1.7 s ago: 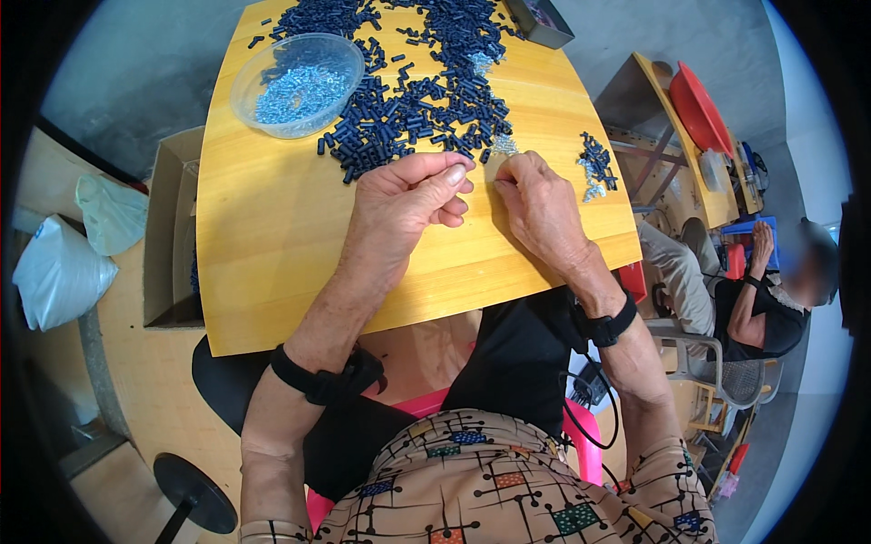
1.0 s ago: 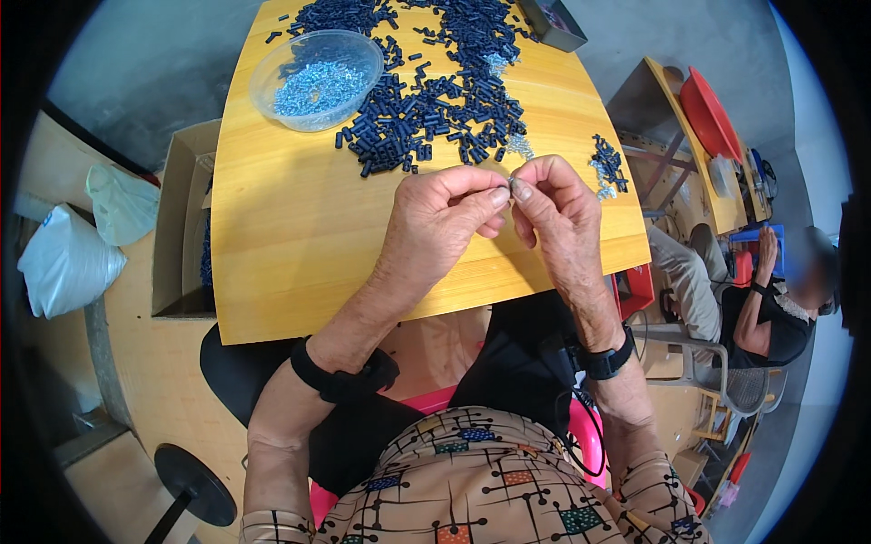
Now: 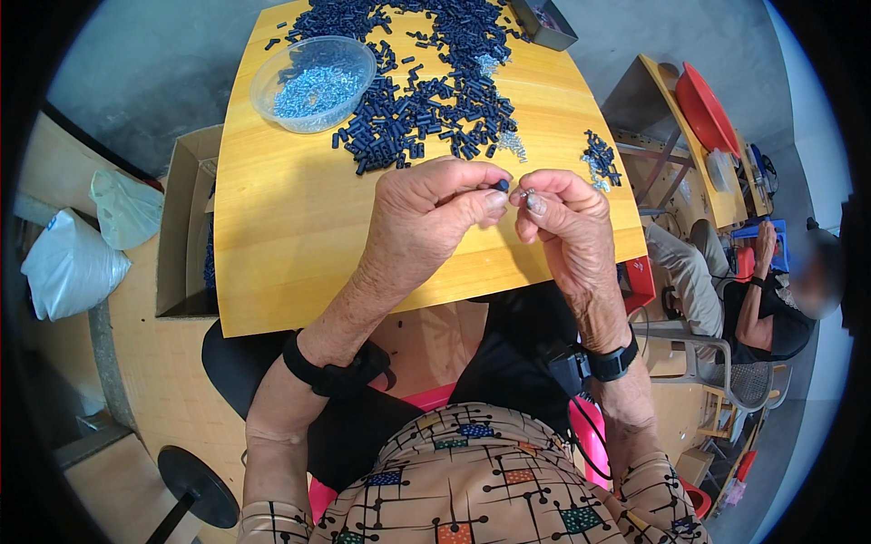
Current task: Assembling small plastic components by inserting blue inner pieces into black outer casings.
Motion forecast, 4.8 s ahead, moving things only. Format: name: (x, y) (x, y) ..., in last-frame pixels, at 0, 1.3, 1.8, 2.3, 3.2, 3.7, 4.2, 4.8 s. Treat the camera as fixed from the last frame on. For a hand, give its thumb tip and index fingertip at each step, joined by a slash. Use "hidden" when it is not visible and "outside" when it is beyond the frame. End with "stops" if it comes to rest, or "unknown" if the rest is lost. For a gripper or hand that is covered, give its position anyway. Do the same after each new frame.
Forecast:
dark blue plastic casing: (501, 185) (512, 206) (520, 215) (525, 225) (522, 226) (522, 228) (523, 236) (520, 239)
small metal spring: (524, 193) (521, 211) (528, 214) (530, 224) (541, 223) (531, 230) (529, 238) (525, 239)
left hand: (491, 199)/(499, 181) (490, 203)/(496, 191) (501, 213)/(506, 204) (508, 225)/(511, 214) (510, 228)/(513, 219) (507, 227)/(512, 217) (508, 230)/(515, 223) (507, 231)/(513, 226)
right hand: (532, 200)/(524, 181) (523, 219)/(522, 201) (529, 221)/(532, 202) (529, 232)/(535, 216) (549, 225)/(542, 210) (538, 228)/(526, 209) (534, 234)/(524, 213) (530, 237)/(523, 216)

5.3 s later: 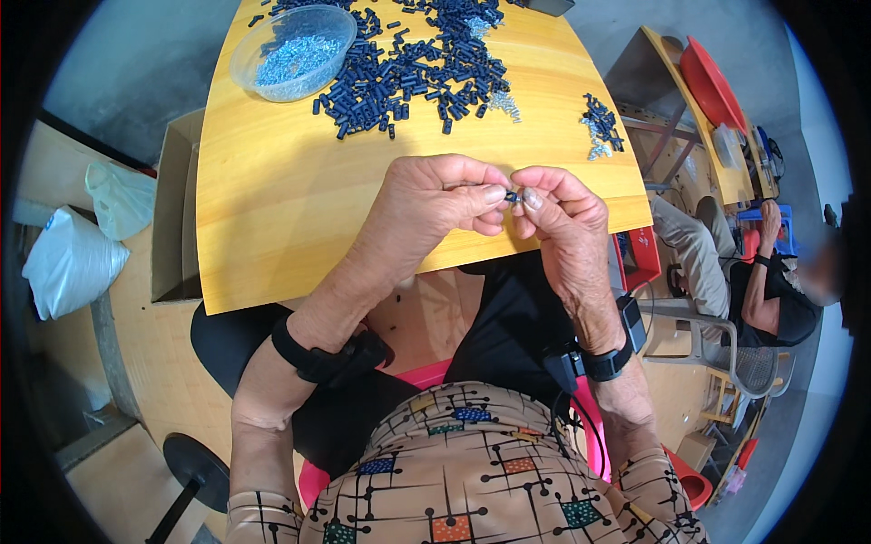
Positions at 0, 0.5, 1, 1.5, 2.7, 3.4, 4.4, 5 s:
dark blue plastic casing: (510, 197) (509, 197) (510, 203) (521, 205) (507, 198) (502, 189) (487, 168) hidden
left hand: (498, 191)/(504, 185) (498, 192)/(503, 185) (497, 194)/(502, 188) (509, 200)/(514, 193) (495, 192)/(504, 189) (489, 184)/(497, 180) (475, 168)/(482, 163) unknown
right hand: (527, 194)/(519, 175) (527, 195)/(518, 176) (522, 199)/(517, 180) (524, 198)/(514, 175) (517, 197)/(510, 175) (541, 149)/(532, 140) (493, 118)/(492, 103) (460, 104)/(454, 94)

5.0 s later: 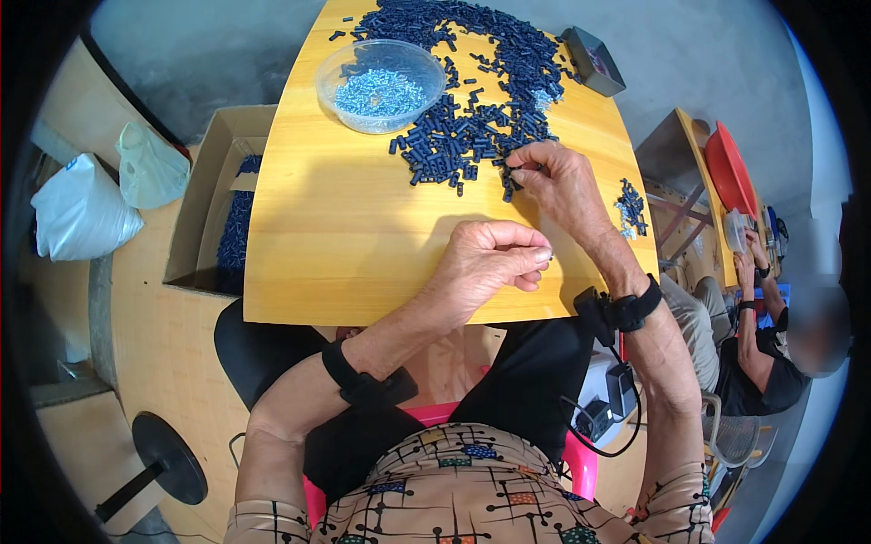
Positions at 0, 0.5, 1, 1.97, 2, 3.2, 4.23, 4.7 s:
dark blue plastic casing: hidden hidden hidden (548, 220) (550, 223) (568, 255) (565, 264) (564, 268)
dark blue plastic insert: hidden hidden (462, 188) (567, 219) (568, 223) (574, 258) (571, 267) (566, 271)
right hand: (521, 175)/(517, 164) (477, 169)/(473, 160) (474, 182)/(474, 172) (565, 227)/(570, 204) (567, 231)/(573, 208) (571, 267)/(583, 257) (570, 274)/(583, 267) (562, 276)/(576, 268)

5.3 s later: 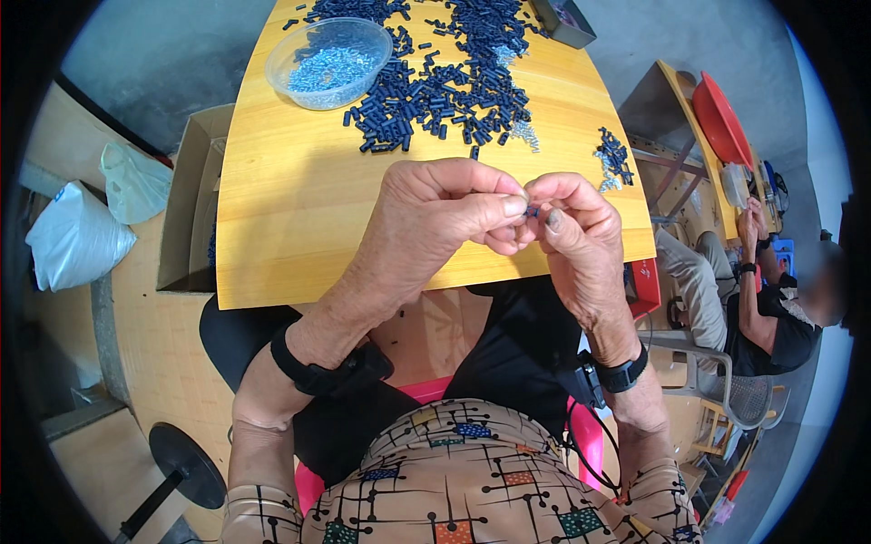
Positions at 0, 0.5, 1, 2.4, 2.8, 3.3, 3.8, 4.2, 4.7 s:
dark blue plastic casing: (528, 211) (531, 220) (535, 211) (532, 217) (527, 202) (555, 230) hidden hidden hidden
left hand: (515, 200)/(522, 196) (516, 208)/(521, 207) (519, 207)/(525, 167) (523, 192)/(534, 215) (530, 205)/(539, 223) (551, 240)/(559, 252) (563, 271)/(576, 278) (524, 214)/(540, 231) (510, 200)/(528, 217)
right hand: (543, 216)/(537, 189) (544, 218)/(523, 191) (546, 214)/(523, 163) (527, 220)/(516, 180) (528, 232)/(515, 180) (532, 288)/(523, 228) (586, 326)/(529, 262) (563, 226)/(490, 206) (540, 215)/(475, 201)

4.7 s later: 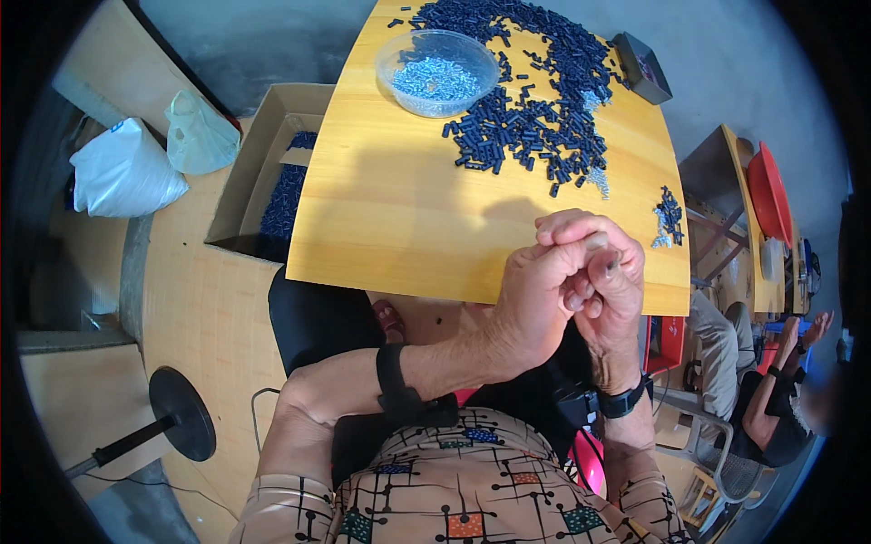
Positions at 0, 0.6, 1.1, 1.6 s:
left hand: (587, 241)/(599, 258) (248, 136)/(264, 125) (227, 174)/(242, 162) (426, 211)/(432, 194)
right hand: (616, 259)/(560, 235) (546, 205)/(539, 180) (506, 189)/(493, 153) (546, 213)/(545, 182)

